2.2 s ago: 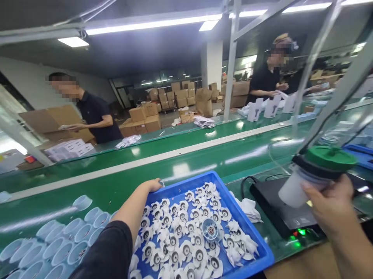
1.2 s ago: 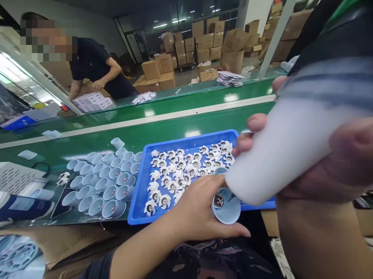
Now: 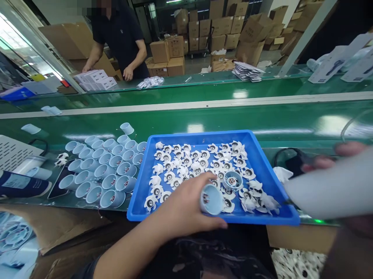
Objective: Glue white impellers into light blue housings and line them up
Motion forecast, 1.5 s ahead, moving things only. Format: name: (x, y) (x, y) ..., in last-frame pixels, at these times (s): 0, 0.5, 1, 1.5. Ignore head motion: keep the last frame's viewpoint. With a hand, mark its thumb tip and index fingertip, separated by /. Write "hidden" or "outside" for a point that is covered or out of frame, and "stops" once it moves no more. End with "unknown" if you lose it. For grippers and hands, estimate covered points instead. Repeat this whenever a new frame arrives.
white glue dispenser with green cap: (340, 184) (323, 184) stops
light blue housing: (212, 199) (172, 187) (175, 190) (172, 187)
left hand: (223, 227)/(216, 179) (177, 197)/(176, 176) (179, 203)/(176, 177) (172, 198)/(173, 176)

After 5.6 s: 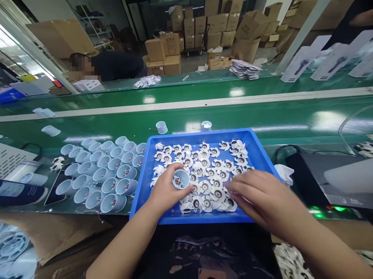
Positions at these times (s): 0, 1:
light blue housing: (181, 179) (185, 188)
left hand: (192, 186)/(183, 170) (191, 195)/(189, 171)

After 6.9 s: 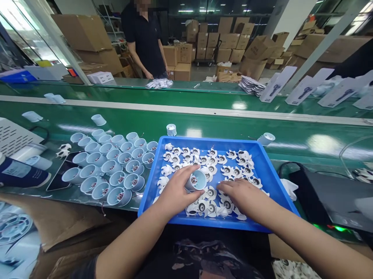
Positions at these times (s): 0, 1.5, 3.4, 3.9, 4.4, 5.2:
white glue dispenser with green cap: hidden hidden hidden hidden outside (368, 198)
light blue housing: (196, 181) (216, 201) (213, 133) stops
light blue housing: hidden hidden (152, 146) (134, 115) (266, 222) (222, 201)
left hand: (201, 191)/(200, 168) (219, 203)/(220, 187) (152, 153)/(156, 145) (131, 114)/(140, 112) (295, 268)/(281, 211) (230, 222)/(227, 178)
right hand: (232, 192)/(217, 189) (219, 198)/(215, 200) unknown

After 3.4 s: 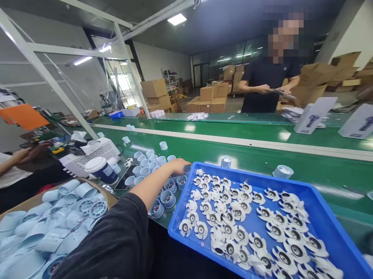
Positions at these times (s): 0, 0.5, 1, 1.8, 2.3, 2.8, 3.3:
light blue housing: (187, 168) (180, 144) outside (259, 246) (215, 210) stops
left hand: (186, 174)/(190, 167) (180, 145)/(184, 142) outside (267, 278)/(263, 219) (225, 222)/(219, 200) (225, 229)/(219, 201) (221, 228)/(216, 199)

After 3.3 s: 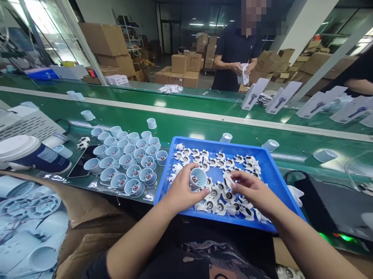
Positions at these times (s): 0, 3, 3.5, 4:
white glue dispenser with green cap: (361, 206) (361, 206) (345, 196) (364, 201)
light blue housing: (198, 178) (227, 132) stops
right hand: (228, 185)/(224, 181) outside outside unknown

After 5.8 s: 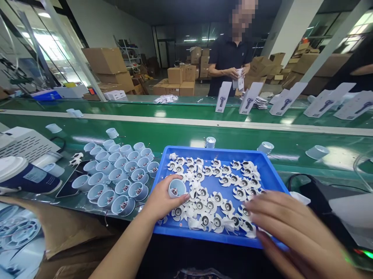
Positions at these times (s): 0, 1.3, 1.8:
light blue housing: (177, 189) (203, 212) (206, 218)
left hand: (186, 195)/(181, 181) (201, 215)/(206, 199) (207, 216)/(211, 202)

